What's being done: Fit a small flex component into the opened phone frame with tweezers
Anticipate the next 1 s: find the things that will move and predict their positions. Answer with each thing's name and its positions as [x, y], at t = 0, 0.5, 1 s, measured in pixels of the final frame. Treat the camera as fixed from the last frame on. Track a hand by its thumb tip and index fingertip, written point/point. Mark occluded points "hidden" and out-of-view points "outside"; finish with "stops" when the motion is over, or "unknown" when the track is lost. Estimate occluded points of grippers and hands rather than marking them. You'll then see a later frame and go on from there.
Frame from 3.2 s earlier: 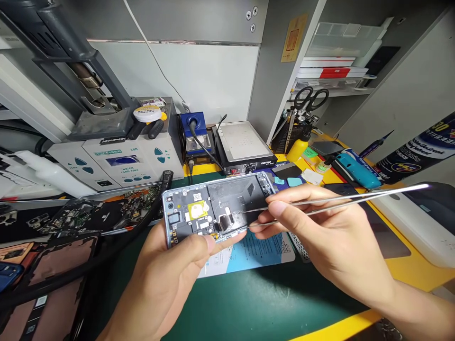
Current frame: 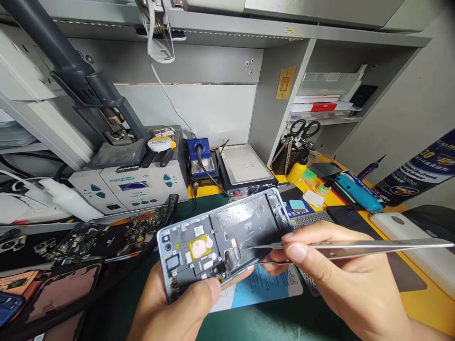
long metal tweezers: [348, 248] [345, 244] [336, 239]

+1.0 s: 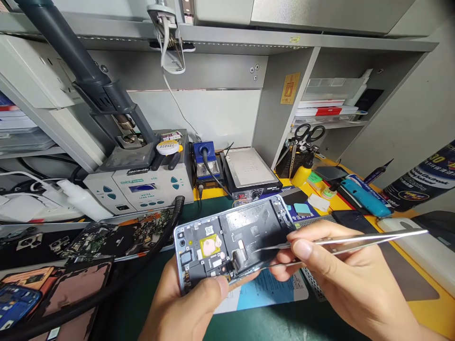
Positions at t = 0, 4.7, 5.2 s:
long metal tweezers: [341, 243] [352, 255] [349, 258]
right hand: [293, 244]/[290, 246] [277, 258]/[279, 269] [277, 254]/[280, 259]

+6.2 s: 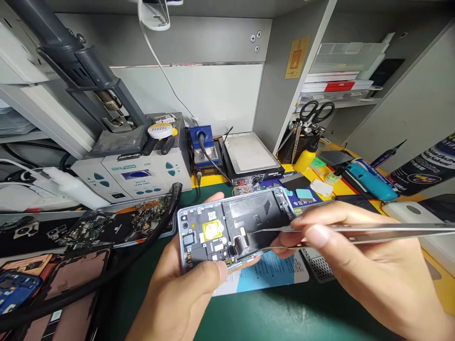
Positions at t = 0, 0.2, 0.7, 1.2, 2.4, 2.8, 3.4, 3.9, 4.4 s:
opened light-blue phone frame: [236, 228] [235, 224] [229, 223] [233, 229] [218, 215] [220, 215] [218, 217] [217, 217] [216, 214]
long metal tweezers: [355, 234] [360, 228] [342, 223] [287, 279] hidden [271, 267] [270, 259] [273, 266] [318, 219]
left hand: [224, 249]/[208, 197] [219, 247]/[210, 196] [211, 235]/[208, 192] [224, 247]/[209, 197] [200, 237]/[189, 185] [199, 239]/[187, 187] [196, 239]/[196, 186] [195, 240]/[195, 185] [192, 238]/[189, 186]
right hand: [305, 221]/[299, 233] [375, 186]/[307, 215] [308, 219]/[295, 241] [262, 265]/[246, 260] unknown

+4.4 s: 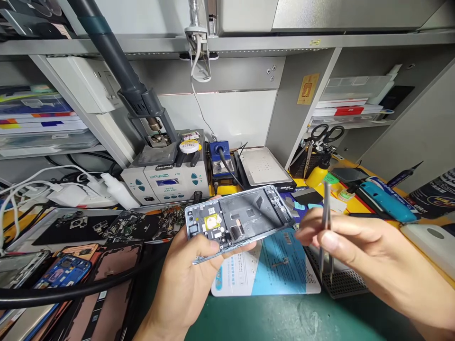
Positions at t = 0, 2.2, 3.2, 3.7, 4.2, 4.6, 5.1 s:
opened light-blue phone frame: [238, 220] [246, 231] [250, 232] [250, 232] [251, 231] [251, 231] [252, 237]
long metal tweezers: [326, 230] [344, 276] [338, 245] [337, 245] [345, 246] [347, 247] [349, 269]
left hand: [220, 238]/[216, 195] [235, 241]/[223, 206] [231, 240]/[248, 218] [230, 242]/[236, 204] [231, 241]/[249, 220] [232, 243]/[254, 222] [233, 249]/[221, 209]
right hand: [314, 233]/[298, 240] [308, 280]/[324, 269] [307, 251]/[324, 241] [312, 255]/[326, 242] [313, 253]/[331, 250] [313, 252]/[330, 252] [321, 276]/[342, 273]

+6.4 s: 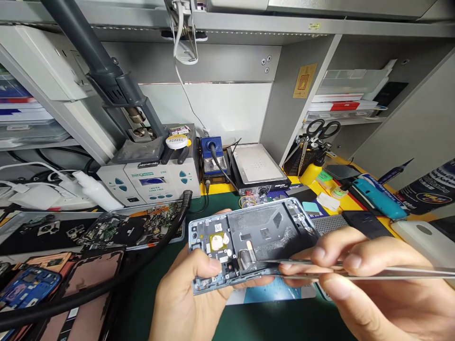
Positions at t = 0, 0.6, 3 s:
left hand: [223, 252]/[233, 213] [223, 254]/[231, 215] [217, 260]/[216, 210]

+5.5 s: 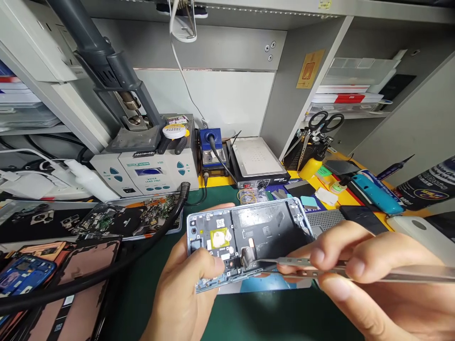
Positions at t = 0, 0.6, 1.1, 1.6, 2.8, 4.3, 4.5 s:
opened light-blue phone frame: [247, 241] [247, 236] [250, 235] [254, 236] [219, 223] [237, 230] [228, 229]
long metal tweezers: hidden [358, 266] [359, 264] [362, 275] [355, 241] [335, 232] [347, 241]
left hand: [222, 250]/[221, 203] [220, 247]/[221, 202] [222, 246]/[241, 217] [225, 246]/[249, 220] [212, 241]/[190, 203] [226, 248]/[218, 202] [219, 243]/[207, 204]

